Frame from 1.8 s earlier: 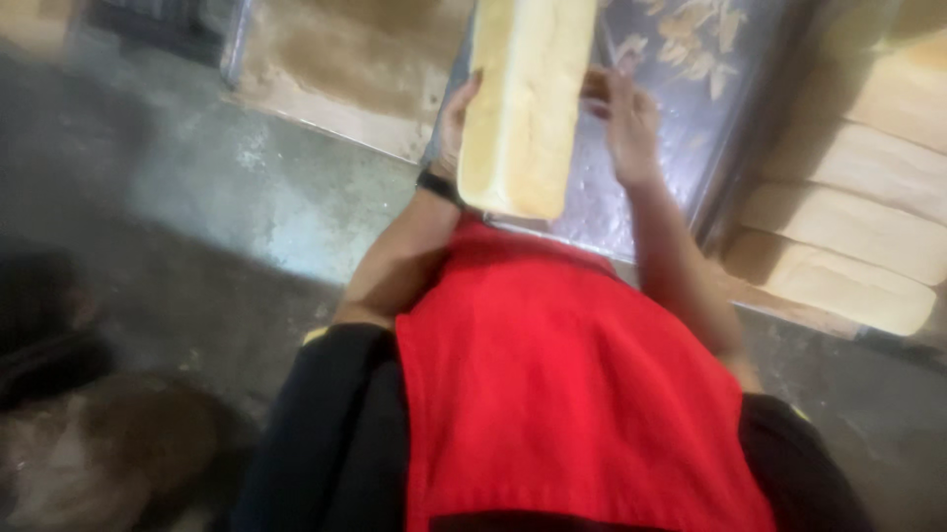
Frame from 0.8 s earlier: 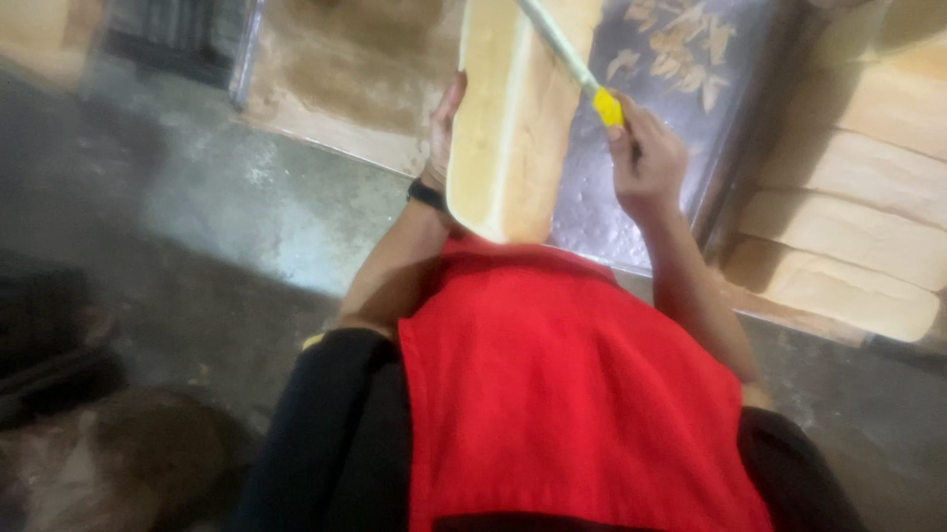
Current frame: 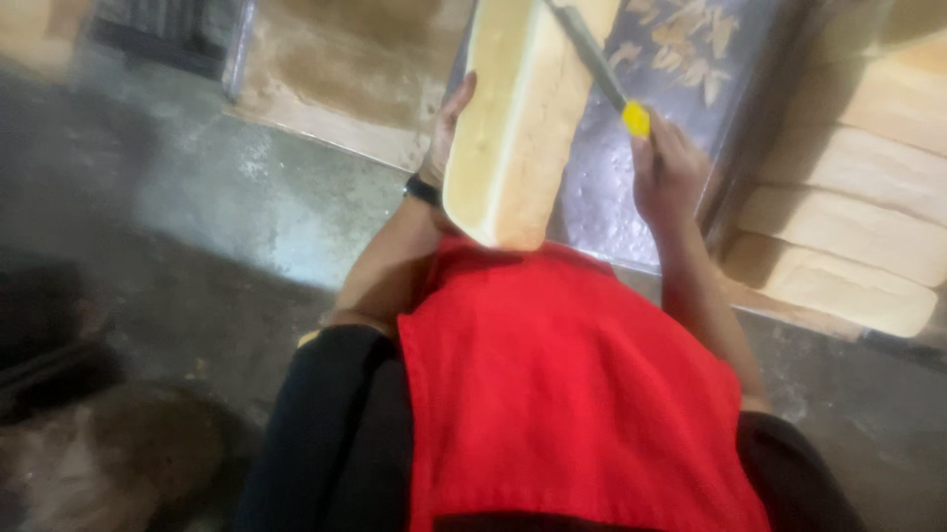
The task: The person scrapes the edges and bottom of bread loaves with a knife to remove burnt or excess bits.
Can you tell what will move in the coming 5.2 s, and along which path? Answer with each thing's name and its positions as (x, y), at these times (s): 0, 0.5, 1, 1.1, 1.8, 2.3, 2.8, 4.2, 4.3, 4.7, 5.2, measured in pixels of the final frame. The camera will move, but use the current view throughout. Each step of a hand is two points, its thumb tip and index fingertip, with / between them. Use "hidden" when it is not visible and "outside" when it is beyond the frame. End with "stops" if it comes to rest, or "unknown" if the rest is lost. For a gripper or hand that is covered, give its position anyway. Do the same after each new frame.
bread loaf: (521, 115) (489, 109) (544, 110) (563, 114) (933, 147) outside outside stops
long knife with yellow and green handle: (604, 77) (656, 95) (661, 95) (662, 95) (670, 95) (670, 95) (670, 95) (670, 95) (670, 95) (670, 95) hidden
bread loaf: hidden hidden hidden hidden outside outside outside outside outside (713, 110) (658, 115)
left hand: (471, 75)/(534, 75) (434, 69)/(496, 56) (514, 74)/(537, 51) (547, 80)/(543, 33) (859, 207)/(897, 53) outside (945, 97)/outside (483, 137)/(458, 95) (481, 134)/(455, 93) (481, 134)/(450, 92) (389, 80)/(359, 64)
right hand: (639, 133)/(646, 105) (671, 166)/(679, 156) (633, 133)/(613, 113) (618, 125)/(593, 107) outside outside outside outside outside (778, 157)/(811, 127) (503, 4)/outside

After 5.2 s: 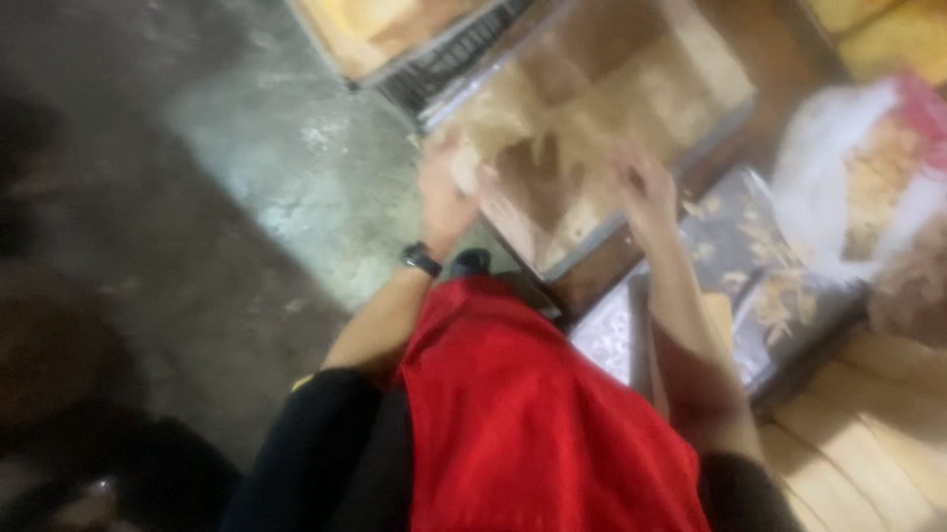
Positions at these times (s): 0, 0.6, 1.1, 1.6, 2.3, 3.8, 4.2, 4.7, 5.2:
long knife with yellow and green handle: hidden hidden hidden hidden hidden (724, 390) (813, 420) (798, 418) (770, 395)
bread loaf: (713, 332) (713, 332) (713, 332) (713, 332) (711, 405) (695, 342) (689, 347) (696, 351) (681, 338)
metal baking tray of loaves: (388, 24) outside (532, 77) (606, 284) stops
left hand: (485, 171)/(470, 145) (303, 84)/(290, 59) (439, 216)/(412, 179) (424, 224)/(411, 193) (712, 438)/(768, 365) (692, 372)/(674, 286) (659, 409)/(683, 318) (677, 393)/(712, 309) (663, 381)/(690, 284)
right hand: (613, 174)/(620, 151) (524, 58)/(531, 55) (621, 182)/(631, 158) (699, 229)/(693, 211) (719, 443)/(733, 393) (692, 379)/(683, 366) (750, 407)/(743, 383) (775, 422)/(782, 405) (776, 437)/(787, 423)

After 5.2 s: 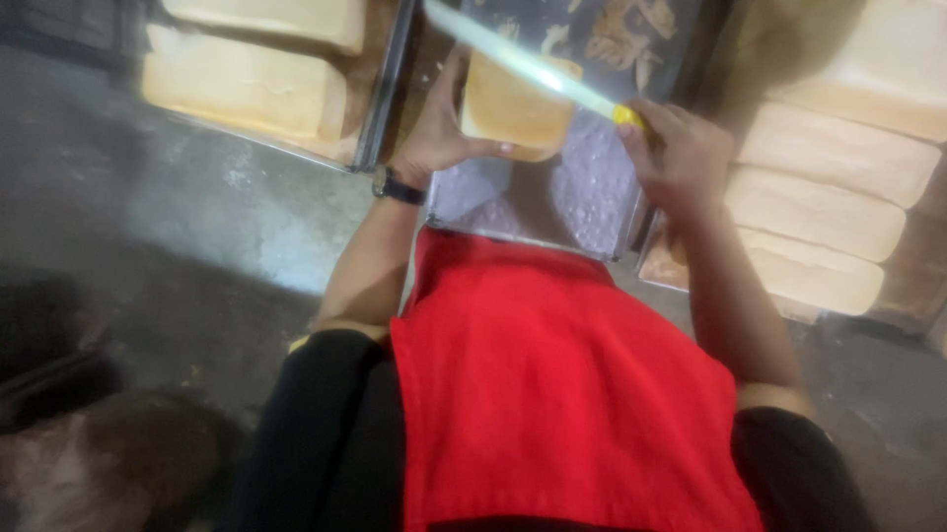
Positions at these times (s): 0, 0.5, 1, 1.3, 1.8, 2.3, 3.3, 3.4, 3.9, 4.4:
long knife with yellow and green handle: (555, 80) (564, 97) (660, 105) (611, 90) (589, 82) (625, 54) (578, 54) (579, 62) (631, 91) (555, 80)
bread loaf: (521, 103) (524, 106) (511, 107) (553, 126) (507, 86) (463, 93) (504, 103) (508, 105) (510, 105) (525, 113)
left hand: (510, 151)/(477, 39) (511, 154)/(489, 52) (501, 153)/(485, 60) (554, 210)/(579, 151) (468, 85)/(508, 56) (384, 79)/(443, 43) (445, 114)/(493, 89) (451, 116)/(498, 97) (472, 137)/(493, 104) (505, 139)/(484, 60)
right hand: (625, 127)/(632, 105) (635, 130)/(645, 108) (698, 165)/(708, 148) (647, 135)/(598, 146) (582, 112)/(560, 92) (640, 109)/(633, 99) (605, 95)/(622, 71) (607, 103)/(622, 77) (639, 143)/(643, 147) (603, 130)/(613, 113)

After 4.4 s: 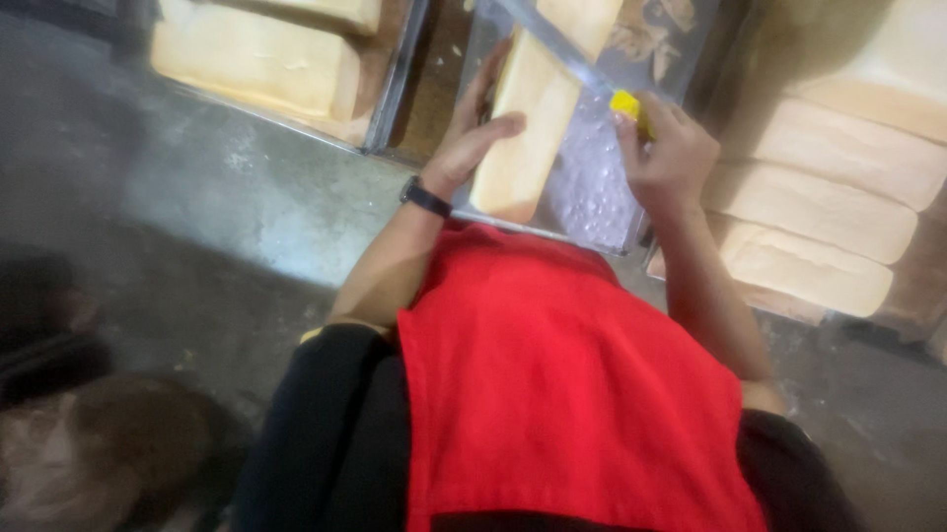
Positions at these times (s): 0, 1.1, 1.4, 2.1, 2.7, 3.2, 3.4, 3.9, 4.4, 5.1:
long knife with yellow and green handle: (577, 65) (625, 36) (655, 46) (671, 19) (667, 10) (611, 45) (598, 137) (597, 148) (646, 103) (639, 93)
bread loaf: (542, 100) (540, 107) (537, 111) (521, 95) (499, 87) (484, 80) (461, 79) (465, 85) (481, 77) (482, 74)
left hand: (521, 125)/(503, 42) (525, 124)/(513, 58) (516, 123)/(505, 61) (473, 84)/(522, 72) (455, 79)/(497, 75) (442, 63)/(479, 55) (427, 56)/(464, 45) (426, 53)/(464, 43) (437, 45)/(476, 39) (439, 37)/(473, 32)
right hand: (624, 120)/(636, 102) (632, 64)/(652, 36) (658, 64)/(654, 77) (609, 18)/(626, 17) outside (648, 97)/(652, 78) (664, 177)/(667, 158) (664, 187)/(667, 168) (681, 158)/(650, 179) (666, 155)/(639, 181)

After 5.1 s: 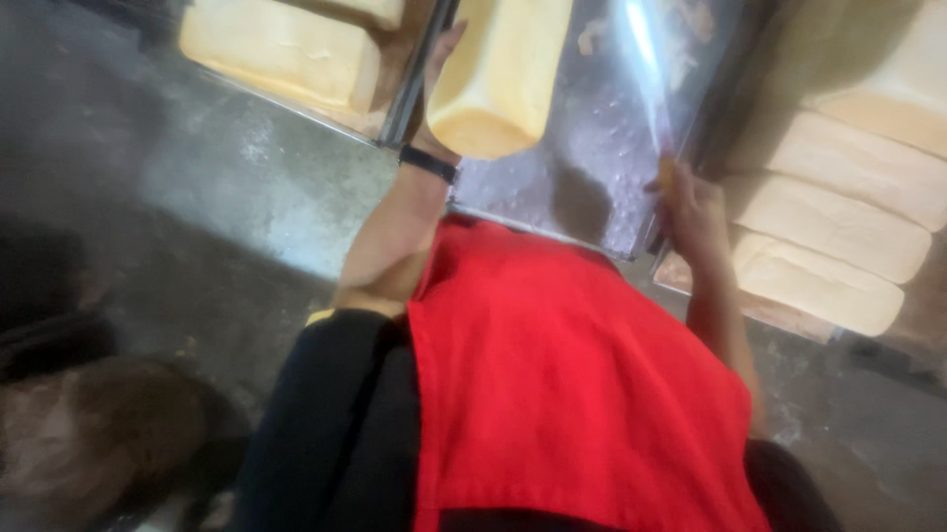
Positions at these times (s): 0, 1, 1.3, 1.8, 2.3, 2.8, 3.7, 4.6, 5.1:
long knife with yellow and green handle: (654, 96) (576, 54) (578, 44) (591, 81) (660, 107) (649, 50) (628, 157) (685, 182) (609, 162)
bread loaf: (499, 66) (529, 40) (501, 25) (481, 13) (515, 25) (541, 49) (513, 46) stops
left hand: (458, 26)/(492, 24) (474, 17)/outside (448, 26)/outside (426, 17)/outside (485, 33)/outside (472, 32)/(532, 22) (502, 18)/outside (499, 16)/outside (503, 22)/outside
right hand: (677, 159)/(648, 184) (599, 137)/(614, 97) (584, 121)/(597, 91) (592, 155)/(604, 128) (641, 119)/(634, 93) (625, 114)/(597, 106) (665, 214)/(672, 192) (684, 214)/(649, 216) (644, 224)/(627, 226)

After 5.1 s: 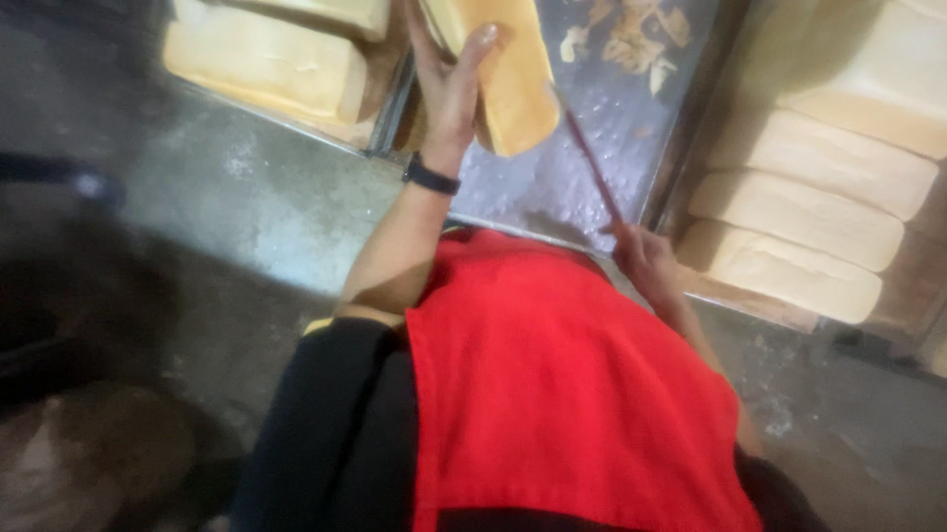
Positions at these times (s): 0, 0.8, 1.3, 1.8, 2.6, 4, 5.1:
long knife with yellow and green handle: (595, 170) (640, 96) (546, 123) (546, 123) (546, 123) (546, 123) (441, 113)
bread loaf: (500, 62) (566, 49) (613, 117) (904, 204) (776, 127) stops
bread loaf: hidden hidden outside outside hidden (401, 22) (426, 80)
left hand: (489, 40)/outside (575, 101)/outside (594, 145)/(586, 51) (670, 145)/(687, 79) (428, 106)/(407, 67) (355, 64)/(389, 19) (448, 140)/(445, 42)
right hand: (632, 229)/(615, 232) (628, 130)/(613, 125) (619, 188)/(611, 130) (888, 219)/(867, 207) (658, 99)/(698, 58) (491, 139)/(501, 93) (518, 157)/(516, 124)

